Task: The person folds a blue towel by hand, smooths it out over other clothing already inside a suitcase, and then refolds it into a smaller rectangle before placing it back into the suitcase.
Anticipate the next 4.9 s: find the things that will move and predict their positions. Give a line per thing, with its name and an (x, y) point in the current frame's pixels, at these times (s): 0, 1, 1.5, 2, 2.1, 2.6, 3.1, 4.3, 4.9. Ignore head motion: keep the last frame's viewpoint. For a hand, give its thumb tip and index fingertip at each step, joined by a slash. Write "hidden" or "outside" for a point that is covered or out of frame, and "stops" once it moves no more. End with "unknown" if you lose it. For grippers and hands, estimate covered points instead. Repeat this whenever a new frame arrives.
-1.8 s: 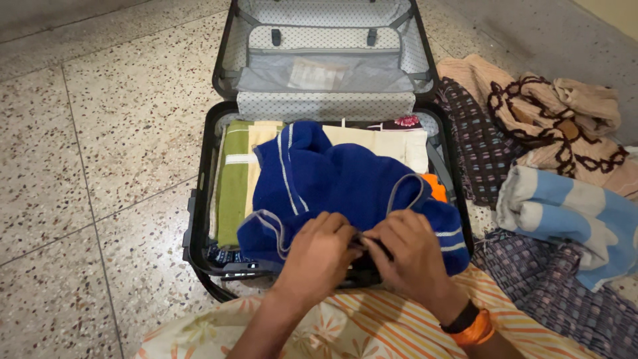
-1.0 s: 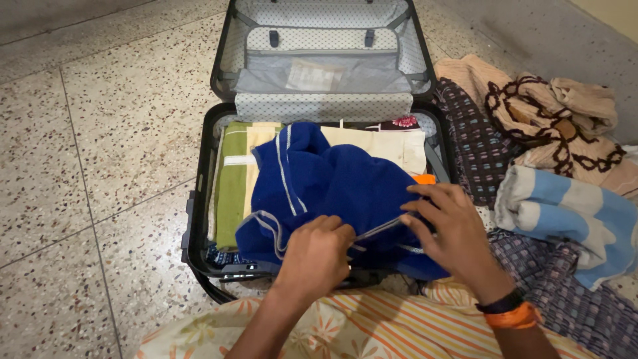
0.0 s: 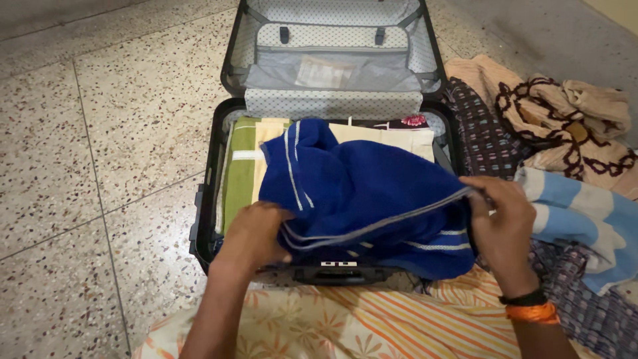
blue towel with white stripes: (361, 199) (364, 202) (364, 204) (368, 205) (367, 206) (367, 206) (368, 205) (352, 157) (428, 62)
left hand: (288, 256)/(294, 217) (274, 249)/(270, 236) (239, 251)/(241, 239) (246, 214)/(242, 208) (246, 214)/(241, 209) (247, 226)/(245, 209) (236, 218)/(235, 218) (80, 10)/(97, 4) outside
right hand: (473, 193)/(467, 177) (516, 189)/(520, 173) (514, 196)/(518, 181) (509, 195)/(511, 180) (507, 196)/(510, 181) (508, 196)/(512, 180) (508, 196)/(512, 182) outside outside

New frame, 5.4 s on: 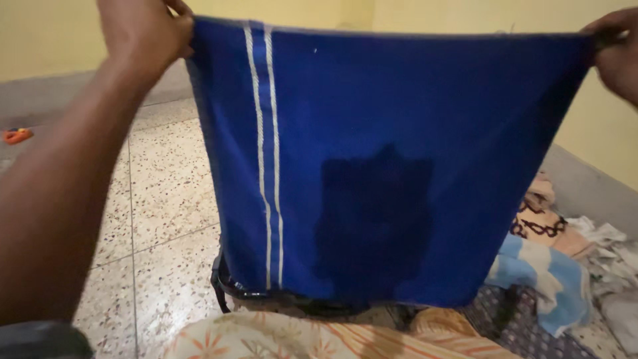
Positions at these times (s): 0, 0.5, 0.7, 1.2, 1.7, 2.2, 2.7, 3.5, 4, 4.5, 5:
blue towel with white stripes: (374, 165) (374, 98) (356, 135) (345, 226) (342, 216) (340, 216) (336, 217) (341, 216) stops
left hand: (185, 18)/(183, 19) outside (166, 144)/(176, 148) (236, 293)/(231, 280) (345, 261)/(339, 235) (321, 248)/(298, 229) (330, 255)/(309, 233) (346, 266)/(344, 245) stops
right hand: (588, 41)/(574, 37) (619, 48)/(593, 42) (584, 173)/(563, 147) (466, 308)/(456, 288) (361, 257)/(362, 235) (385, 248)/(400, 226) (381, 248)/(398, 227) (373, 233)/(384, 211) (370, 237)/(388, 216) (344, 221)/(355, 206) (349, 221)/(359, 206)

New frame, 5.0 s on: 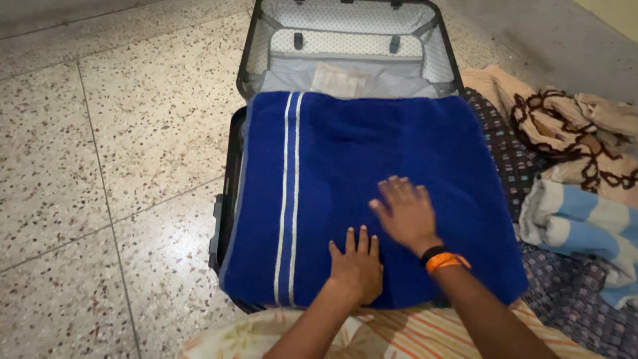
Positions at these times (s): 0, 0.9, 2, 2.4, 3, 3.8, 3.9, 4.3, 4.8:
left hand: (379, 267)/(372, 236) (351, 238)/(331, 209) (326, 185)/(314, 159) (311, 179)/(298, 156) (349, 163)/(344, 135) (307, 130)/(299, 102) (309, 137)/(291, 109) (365, 180)/(353, 152) (392, 271)/(384, 229)
right hand: (376, 203)/(387, 181) (397, 259)/(405, 226) (397, 260)/(403, 228) (396, 260)/(403, 228) (381, 202)/(392, 170) (407, 138)/(419, 108) (420, 140)/(435, 111) (464, 132)/(482, 121) (452, 139)/(462, 126)

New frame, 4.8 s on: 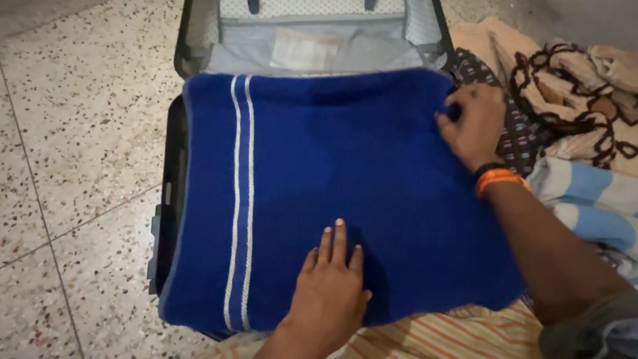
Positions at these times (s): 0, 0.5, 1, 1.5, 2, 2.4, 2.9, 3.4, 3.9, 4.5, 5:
blue towel with white stripes: (334, 197) (337, 203) (341, 204) (342, 201) (339, 199) (340, 198) (341, 204) (335, 207) (324, 209) (337, 215) (342, 213)
left hand: (369, 293)/(358, 242) (368, 286)/(356, 240) (435, 306)/(434, 269) (439, 306)/(439, 277) (438, 303)/(435, 274) (442, 303)/(438, 274) (435, 300)/(438, 274) (429, 312)/(426, 271) (394, 309)/(397, 262) (362, 329)/(368, 273) (314, 298)/(270, 264)
right hand: (436, 123)/(446, 107) (424, 136)/(422, 104) (441, 79)/(461, 72) (452, 96)/(451, 93) (464, 54)/(456, 51) (422, 73)/(436, 43) (376, 127)/(381, 93) (385, 231)/(386, 197) (385, 282)/(390, 240) (384, 290)/(396, 242) (412, 289)/(433, 245)

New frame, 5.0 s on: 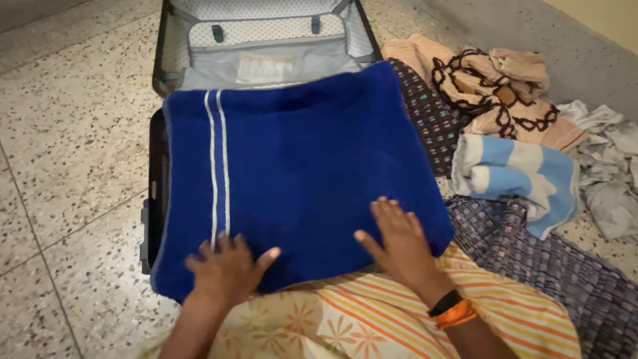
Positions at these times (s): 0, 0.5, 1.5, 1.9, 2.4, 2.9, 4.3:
left hand: (278, 252)/(240, 231) (289, 273)/(273, 259) (315, 275)/(306, 249) (306, 265)/(308, 248) (265, 264)/(267, 251) (267, 269)/(270, 253) (315, 260)/(295, 252)
right hand: (358, 238)/(375, 203) (366, 279)/(345, 234) (335, 276)/(329, 248) (344, 275)/(331, 251) (368, 267)/(338, 245) (366, 267)/(342, 243) (427, 219)/(434, 210)

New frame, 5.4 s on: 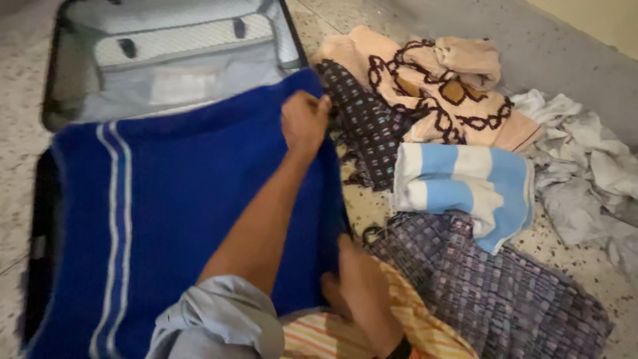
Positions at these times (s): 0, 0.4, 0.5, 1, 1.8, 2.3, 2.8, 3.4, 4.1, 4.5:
blue towel with white stripes: (189, 224) (205, 202) (205, 205) (194, 219) (149, 245) (144, 247) (126, 252) (127, 253) (93, 272) (102, 265)
left hand: (330, 101)/(315, 102) (334, 88)/(315, 75) (328, 81)/(315, 74) (229, 49)/(225, 57) (79, 96)/(82, 95) (67, 118)/(67, 111) (94, 158)/(66, 140) outside/(133, 337) outside/(182, 331) (162, 356)/(186, 331)
right hand: (331, 273)/(342, 245) (331, 278)/(341, 241) (334, 282)/(344, 243) (273, 328)/(260, 288) outside outside outside (234, 345)/(240, 330) (216, 326)/(208, 332) (228, 320)/(221, 328)

